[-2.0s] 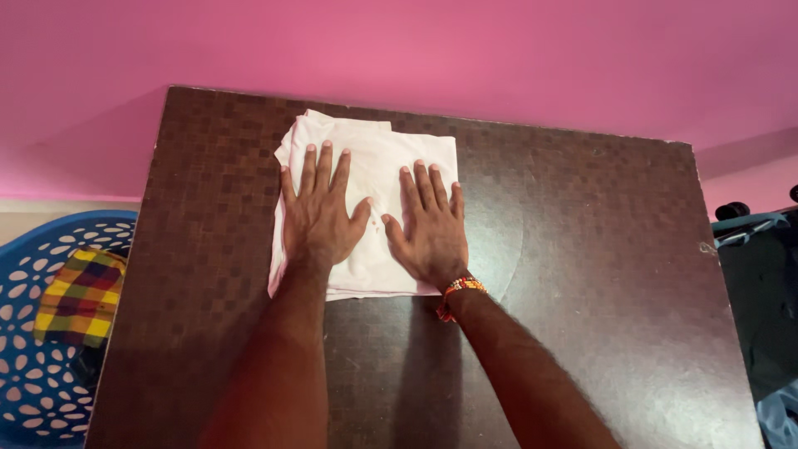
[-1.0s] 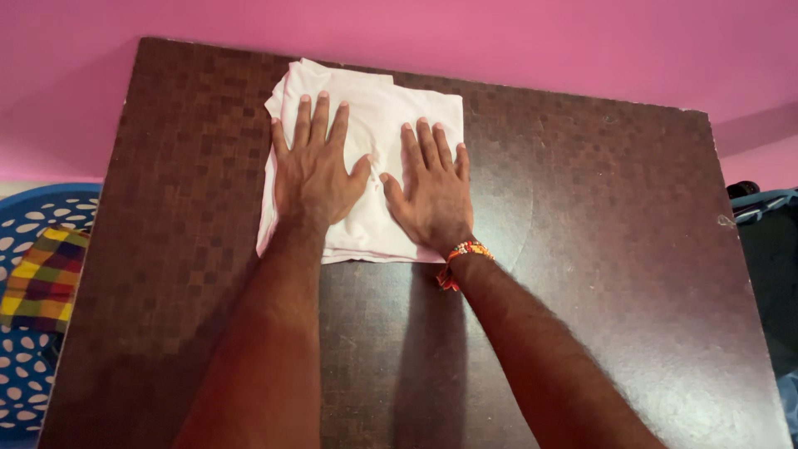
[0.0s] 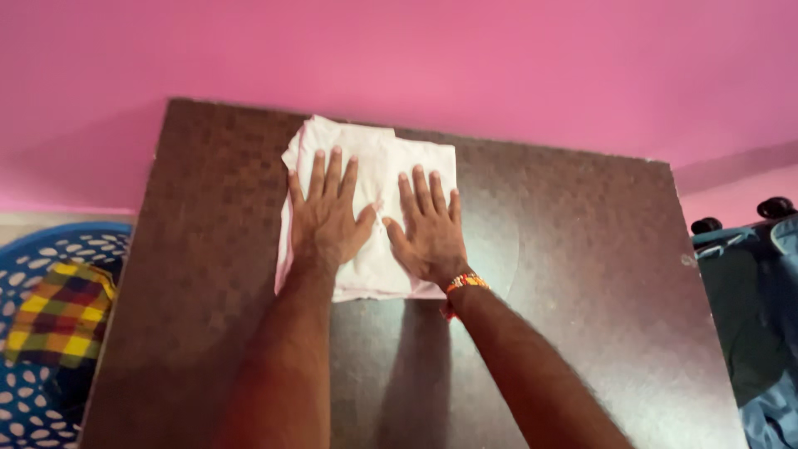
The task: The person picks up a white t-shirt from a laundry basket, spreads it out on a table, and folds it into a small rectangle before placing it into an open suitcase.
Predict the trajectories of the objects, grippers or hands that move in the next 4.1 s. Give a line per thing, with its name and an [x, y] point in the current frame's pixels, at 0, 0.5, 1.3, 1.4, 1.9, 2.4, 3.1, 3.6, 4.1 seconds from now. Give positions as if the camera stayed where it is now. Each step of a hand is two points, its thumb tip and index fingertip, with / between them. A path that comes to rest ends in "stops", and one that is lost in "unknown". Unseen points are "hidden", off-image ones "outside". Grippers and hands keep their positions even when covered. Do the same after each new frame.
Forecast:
white t-shirt: [372, 212] [372, 212] [372, 212] [372, 212] [372, 212] [422, 228] [538, 228] [482, 249] [482, 237]
left hand: [372, 211]/[351, 158] [382, 226]/[349, 170] [381, 226]/[348, 169] [381, 225]/[349, 171] [369, 237]/[354, 179] [400, 226]/[387, 214] [474, 176]/[453, 183] [418, 219]/[399, 208] [418, 298]/[389, 269]
right hand: [388, 223]/[406, 175] [386, 242]/[405, 193] [379, 234]/[402, 188] [381, 235]/[404, 188] [433, 219]/[480, 174] [466, 198]/[457, 179] [499, 304]/[470, 274] [512, 288]/[550, 259] [532, 251]/[542, 232]

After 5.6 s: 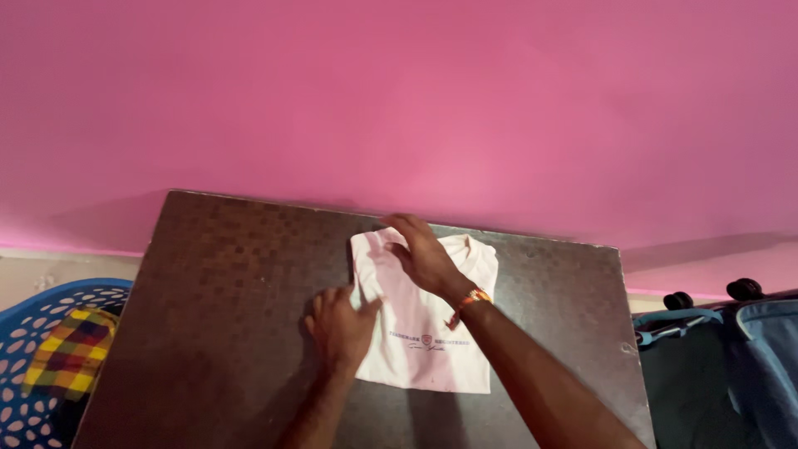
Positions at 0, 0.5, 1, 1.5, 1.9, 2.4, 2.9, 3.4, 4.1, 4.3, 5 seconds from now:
white t-shirt: [421, 313] [422, 312] [419, 312] [425, 307] [429, 302] [437, 314] [444, 317] [491, 284] [497, 301] [488, 304] [626, 369]
left hand: [383, 299]/[354, 283] [358, 304]/[358, 299] [361, 312]/[343, 295] [415, 303]/[389, 262] [394, 280]/[355, 268] [399, 280]/[391, 276] [410, 293]/[399, 276] [431, 254]/[421, 226] [449, 230]/[436, 193] [450, 237]/[430, 173] [598, 321]/[602, 232]
right hand: [390, 247]/[386, 223] [367, 238]/[370, 230] [406, 231]/[409, 216] [460, 272]/[479, 239] [474, 280]/[499, 280] [482, 296]/[487, 299] [490, 300]/[478, 296] [563, 297]/[548, 277] [587, 292]/[571, 282] [579, 298]/[565, 287] [732, 412]/[731, 380]

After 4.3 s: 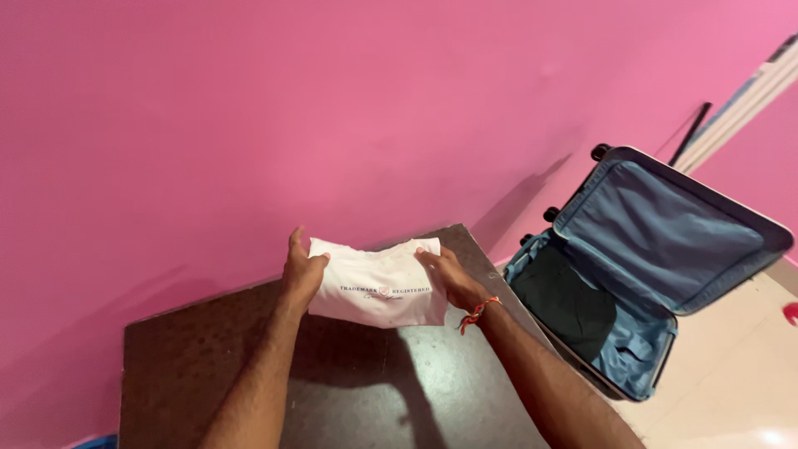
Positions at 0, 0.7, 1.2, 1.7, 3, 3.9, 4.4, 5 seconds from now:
white t-shirt: [375, 284] [472, 278] [553, 289] [562, 300] [545, 330] stops
left hand: [327, 254]/[298, 224] [436, 258]/[415, 210] [523, 268]/[508, 226] [544, 275]/[534, 241] [546, 332]/[552, 291] [548, 324]/[543, 295] [547, 327]/[541, 298] [542, 330]/[533, 301]
right hand: [419, 251]/[414, 250] [516, 266]/[517, 252] [596, 287]/[601, 277] [598, 295]/[600, 289] [563, 327]/[578, 312] [569, 337]/[590, 327] [570, 344]/[586, 331] [567, 342]/[581, 332]

